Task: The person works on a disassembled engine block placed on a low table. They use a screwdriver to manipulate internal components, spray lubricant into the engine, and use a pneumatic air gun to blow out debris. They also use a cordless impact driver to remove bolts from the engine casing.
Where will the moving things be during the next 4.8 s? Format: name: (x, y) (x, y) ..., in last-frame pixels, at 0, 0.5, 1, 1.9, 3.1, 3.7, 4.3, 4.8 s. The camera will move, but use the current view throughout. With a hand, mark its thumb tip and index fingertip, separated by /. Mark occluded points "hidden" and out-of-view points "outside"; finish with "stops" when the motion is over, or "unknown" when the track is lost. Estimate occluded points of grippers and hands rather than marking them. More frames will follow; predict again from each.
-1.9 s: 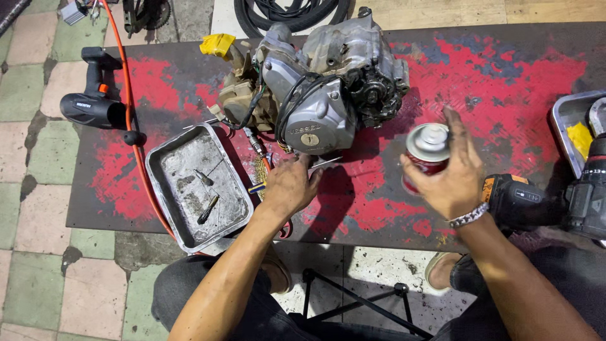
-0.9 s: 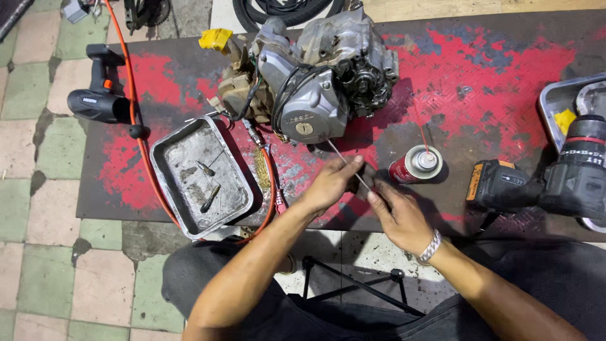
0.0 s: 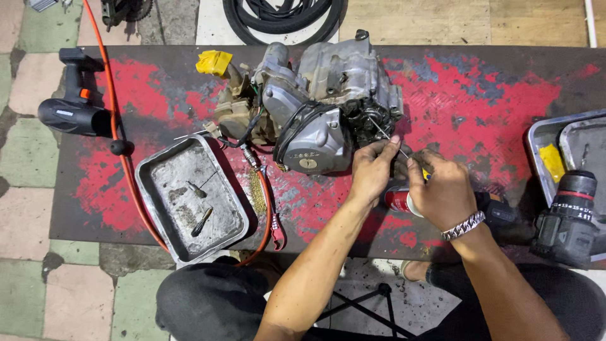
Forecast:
yellow-handled screwdriver: (400, 150) (390, 114) (389, 129) (387, 139) (385, 140) (388, 145) (378, 133) (381, 144)
left hand: (396, 138)/(404, 154) (381, 110)/(390, 117) (386, 118)/(395, 128) (385, 128)/(391, 141) (388, 136)/(385, 145) (390, 137)/(386, 147) (383, 131)/(378, 138) (388, 142)/(380, 150)
right hand: (410, 162)/(411, 160) (400, 120)/(409, 119) (400, 138)/(406, 138) (396, 152)/(397, 148) (395, 161)/(398, 158) (396, 164)/(399, 159) (387, 160)/(381, 158) (389, 170)/(385, 163)

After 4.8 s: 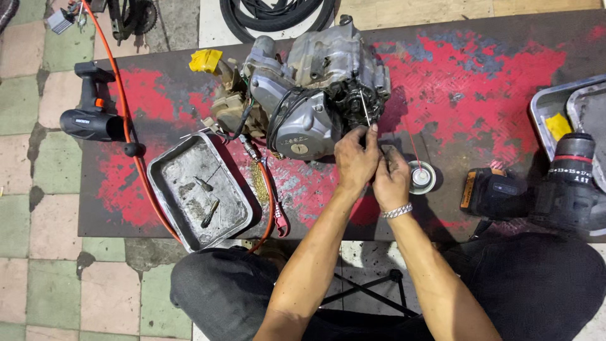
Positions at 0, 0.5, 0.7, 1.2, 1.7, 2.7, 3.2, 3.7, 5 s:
yellow-handled screwdriver: (369, 127) (363, 123) (362, 125) (354, 123) (360, 130) (365, 142) (368, 146) (366, 148) (355, 153)
left hand: (374, 125)/(369, 134) (365, 118)/(364, 129) (365, 119)/(361, 131) (354, 123)/(364, 135) (359, 124)/(362, 136) (365, 141)/(372, 153) (365, 143)/(371, 144) (364, 140)/(370, 150) (357, 156)/(353, 152)
right hand: (380, 153)/(375, 146) (376, 143)/(370, 143) (374, 146)/(370, 148) (367, 145)/(369, 145) (369, 146)/(365, 152) (373, 162)/(374, 158) (368, 162)/(372, 161) (369, 159)/(371, 159) (354, 176)/(339, 171)

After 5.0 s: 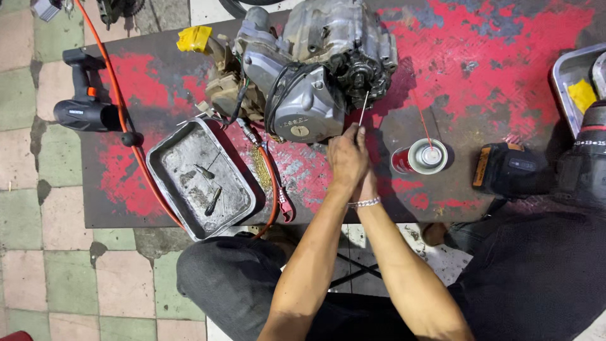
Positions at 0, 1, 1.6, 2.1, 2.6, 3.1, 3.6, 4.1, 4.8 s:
yellow-handled screwdriver: (361, 123) (376, 122) (379, 114) (376, 112) (377, 116) (377, 116) (383, 109) (402, 107) (390, 143)
left hand: (362, 128)/(358, 124) (376, 135)/(374, 125) (378, 121)/(381, 118) (377, 119)/(371, 113) (374, 124)/(370, 117) (375, 123)/(370, 116) (378, 117)/(375, 112) (395, 110)/(389, 116) (385, 146)/(380, 142)
right hand: (361, 149)/(344, 144) (378, 151)/(367, 143) (383, 140)/(376, 132) (373, 138)/(367, 128) (371, 141)/(362, 133) (370, 139)/(348, 138) (371, 135)/(355, 131) (390, 131)/(376, 135) (381, 159)/(376, 151)

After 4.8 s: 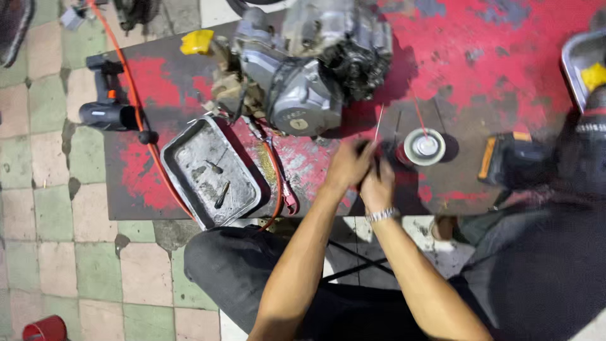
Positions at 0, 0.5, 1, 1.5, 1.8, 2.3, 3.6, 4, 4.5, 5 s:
yellow-handled screwdriver: (376, 140) (368, 169) (365, 169) (373, 132) stops
metal air blow gun: (230, 115) (230, 115) (218, 114) (217, 131) (242, 150) (340, 158) (504, 65) (492, 69) (488, 63) (443, 54)
orange air hose: (161, 176) (150, 196) (144, 203) (160, 230) (198, 263) (191, 303) (230, 236) (233, 234) (233, 233) (238, 238)
small metal tray with bits: (210, 173) (210, 173) (210, 173) (178, 192) (120, 222) stops
left hand: (374, 145)/(370, 141) (283, 179)/(264, 174) (227, 165)/(219, 165) (210, 179)/(206, 174) (242, 208)/(241, 201) (268, 294)/(261, 277) (291, 180)/(285, 165) (291, 182)/(282, 165) (296, 185)/(289, 171) (296, 200)/(293, 188)
right hand: (373, 158)/(369, 151) (375, 182)/(380, 159) (376, 180)/(378, 157) (348, 186)/(354, 163) (301, 182)/(298, 175) (325, 182)/(318, 179) (449, 131)/(436, 134) (441, 137)/(440, 134) (434, 126)/(436, 109) (386, 112)/(375, 114)

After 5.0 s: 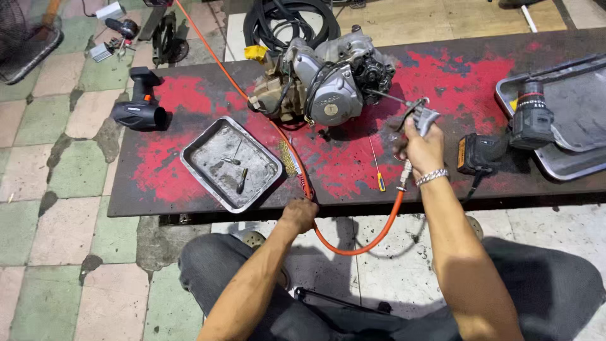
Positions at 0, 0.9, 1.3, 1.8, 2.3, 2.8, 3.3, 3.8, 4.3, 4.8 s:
metal air blow gun: (421, 117) (406, 102) (403, 104) (420, 122) (415, 126) (411, 126) (408, 127) (408, 129) (399, 129) (400, 126)
left hand: (313, 224)/(310, 215) (316, 216)/(316, 212) (318, 216)/(316, 214) (380, 173)/(374, 168) (415, 148)/(395, 146) (413, 147)/(398, 144) (413, 147)/(395, 144) (411, 149)/(394, 146) (400, 149)/(392, 148) (403, 149)/(390, 147)
right hand: (407, 121)/(400, 125) (393, 105)/(398, 114) (393, 106)/(397, 111) (411, 125)/(412, 129) (406, 126)/(417, 128) (400, 129)/(406, 133) (398, 130)/(400, 133) (399, 129)/(403, 138) (392, 129)/(401, 130) (393, 127)/(396, 136)

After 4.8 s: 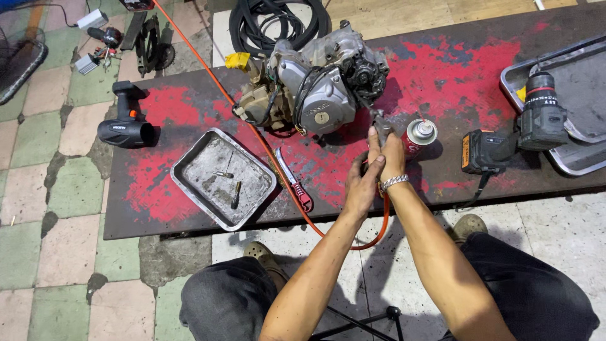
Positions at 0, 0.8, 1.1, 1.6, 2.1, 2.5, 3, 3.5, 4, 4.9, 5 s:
metal air blow gun: (381, 126) (399, 115) (396, 110) (395, 103) (382, 109) (388, 109) (396, 120) (447, 111) (462, 145) (184, 177) (186, 174)
orange air hose: (297, 204) (294, 203) (295, 202) (296, 203) (297, 203) (297, 204) (298, 205) (306, 207) (252, 169) (119, 215) (124, 205)
left hand: (380, 159)/(369, 152) (389, 153)/(385, 151) (389, 153)/(382, 149) (383, 146)/(385, 144) (379, 149)/(379, 147) (383, 152)/(384, 152) (385, 161)/(387, 160) (348, 227)/(338, 218) (229, 145)/(234, 139) (184, 196)/(175, 194) (186, 193)/(178, 193)
right hand: (372, 128)/(378, 136) (388, 116)/(393, 121) (385, 113)/(391, 120) (381, 103)/(387, 112) (369, 109)/(376, 114) (376, 112)/(382, 120) (382, 122)/(384, 132) (445, 104)/(427, 110) (453, 142)/(435, 132) (298, 209)/(304, 198) (314, 216)/(318, 206)

